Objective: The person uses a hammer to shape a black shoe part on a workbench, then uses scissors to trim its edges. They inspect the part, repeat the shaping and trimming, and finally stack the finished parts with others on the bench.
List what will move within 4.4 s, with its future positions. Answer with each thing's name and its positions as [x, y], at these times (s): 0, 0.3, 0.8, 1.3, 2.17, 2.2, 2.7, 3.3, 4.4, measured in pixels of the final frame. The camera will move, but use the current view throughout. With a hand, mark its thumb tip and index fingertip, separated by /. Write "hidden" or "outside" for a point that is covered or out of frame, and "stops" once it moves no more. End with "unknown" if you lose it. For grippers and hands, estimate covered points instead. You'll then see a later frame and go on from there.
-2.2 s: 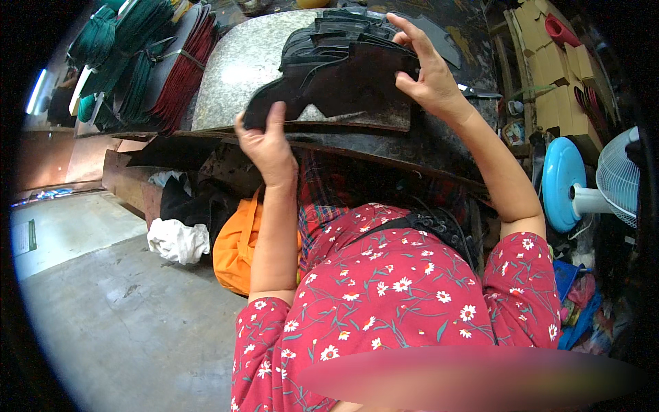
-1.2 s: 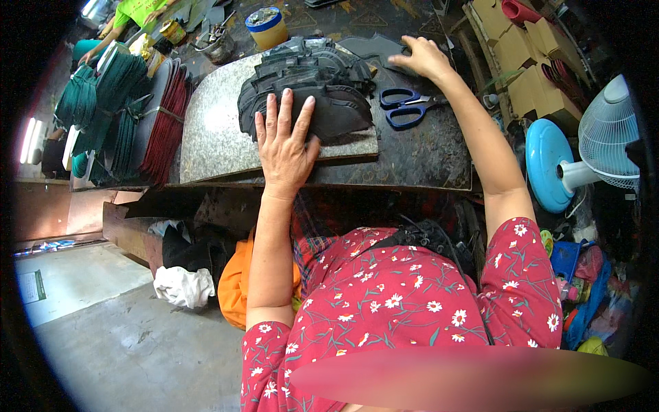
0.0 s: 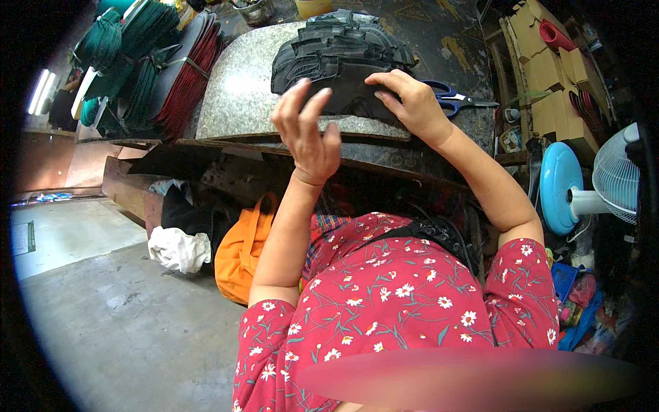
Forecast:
black shoe part: [350, 88] [364, 85] [371, 95] stops
glass glue jar: hidden hidden hidden hidden [590, 317] [592, 309] [452, 120] [434, 129] [428, 93]
gold jar lid: hidden hidden hidden hidden [601, 325] [604, 318] [472, 106] [440, 116] [433, 79]
left hand: [330, 117]/[323, 86] [354, 105]/[354, 76] [340, 105]/[338, 74] [347, 102]/[338, 71] [348, 111]/[346, 80] [349, 111]/[347, 80] [355, 110]/[354, 79] [370, 119]/[349, 77] [321, 19]/[313, 24]
right hand: [378, 94]/[371, 79] [384, 106]/[373, 91] [490, 191]/[490, 178] [561, 294]/[567, 281] [602, 319]/[605, 331] [603, 312]/[608, 322] [461, 122]/[476, 93] [427, 151]/[447, 99] [426, 113]/[436, 76]

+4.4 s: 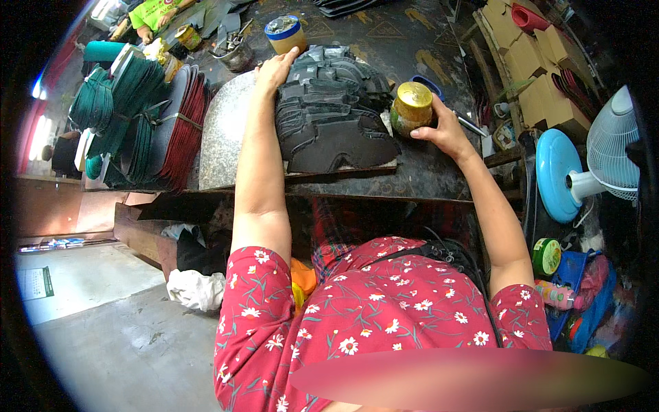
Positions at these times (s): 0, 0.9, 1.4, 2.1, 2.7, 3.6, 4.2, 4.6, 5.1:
black shoe part: [338, 143] [338, 143] [338, 143] [338, 143] [339, 118] [321, 135] stops
stack of black shoe parts: [332, 98] [332, 98] [332, 98] [332, 98] [322, 85] [311, 92] stops
glass glue jar: [410, 113] [421, 105] [416, 109] [418, 114] [411, 128] [407, 134] [407, 134] [410, 124] hidden
gold jar lid: [414, 96] [429, 85] [423, 91] [420, 96] [413, 110] [421, 108] [427, 108] [416, 110] hidden
blue-handled scissors: [453, 110] [453, 110] [453, 110] [453, 110] [453, 110] [227, 133] [222, 149] stops
speckled stone slab: [229, 134] [228, 143] [238, 140] [242, 146] stops
left hand: [296, 50]/[290, 54] [259, 47]/[277, 50] [241, 160]/[228, 152] [309, 165]/[265, 125] [358, 138]/[330, 88] [370, 138]/[339, 89] [373, 136]/[340, 84] [373, 136]/[331, 87] [436, 130]/[426, 110]
right hand: [411, 133]/[416, 91] [416, 118]/[427, 87] [413, 126]/[424, 88] [411, 132]/[425, 90] [409, 144]/[417, 96] [248, 110]/[235, 105] [341, 72]/[315, 63] [421, 146]/[410, 88] [402, 157]/[408, 112]

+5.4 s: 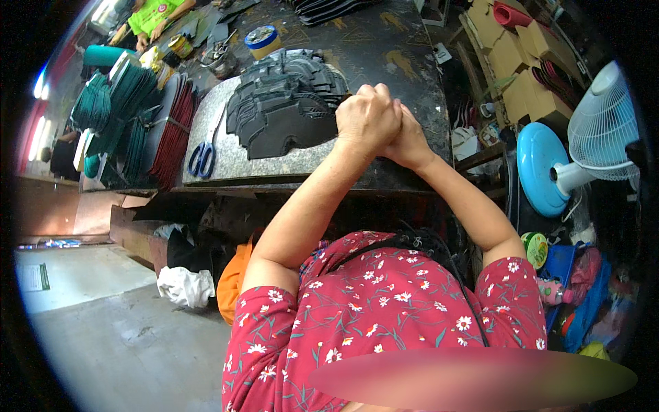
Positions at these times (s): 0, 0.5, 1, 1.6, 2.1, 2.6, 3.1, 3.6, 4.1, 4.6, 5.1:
black shoe part: [288, 127] [288, 127] [288, 127] [288, 127] [288, 127] [288, 127] [288, 127] [288, 127] [288, 127] [283, 154] [286, 148]
glass glue jar: hidden hidden [376, 132] [375, 123] [375, 122] [374, 121] [349, 128] stops
gold jar lid: hidden hidden [381, 114] [357, 103] [355, 100] [356, 96] [374, 102] [363, 109] stops
left hand: [400, 107]/[379, 102] [400, 104]/[379, 98] [388, 132]/[386, 103] [366, 88]/[357, 90] [368, 93]/[350, 87] [371, 88]/[354, 79] [391, 108]/[376, 87] [311, 143]/[304, 131] [283, 160]/[286, 150] [302, 159]/[317, 153] [308, 155]/[316, 145]
right hand: [367, 148]/[374, 112] [368, 143]/[375, 110] [364, 146]/[373, 109] [365, 143]/[378, 89] [376, 134]/[371, 99] [374, 132]/[371, 97] [396, 136]/[397, 104] [376, 128]/[373, 114] [318, 126]/[289, 98] [317, 141]/[303, 92] [345, 139]/[320, 124]

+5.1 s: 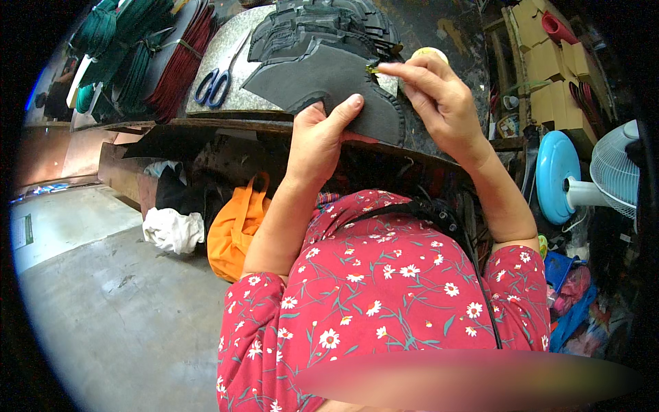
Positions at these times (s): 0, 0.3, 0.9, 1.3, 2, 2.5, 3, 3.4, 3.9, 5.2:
black shoe part: [329, 82] [336, 83] [338, 84] [335, 79] [327, 73] [318, 70] [325, 72] [317, 72] [319, 69] [338, 88]
gold jar lid: [429, 57] [429, 57] [429, 57] [429, 57] [429, 57] [429, 57] [429, 57] [429, 57] [429, 57] [462, 103]
left hand: [355, 95]/[361, 87] [360, 100]/[370, 91] [363, 98]/[373, 96] [355, 93]/[365, 91] [351, 85]/[360, 85] [339, 79]/[348, 83] [355, 84]/[364, 89] [348, 81]/[359, 84] [349, 83]/[359, 85] [333, 85]/[327, 73]
right hand: [402, 88]/[381, 64] [407, 91]/[389, 60] [415, 118]/[378, 90] [425, 122]/[388, 107] [423, 126]/[391, 106] [413, 137]/[385, 109] [423, 114]/[390, 93] [422, 125]/[388, 103] [421, 129]/[392, 104] [457, 92]/[453, 71]

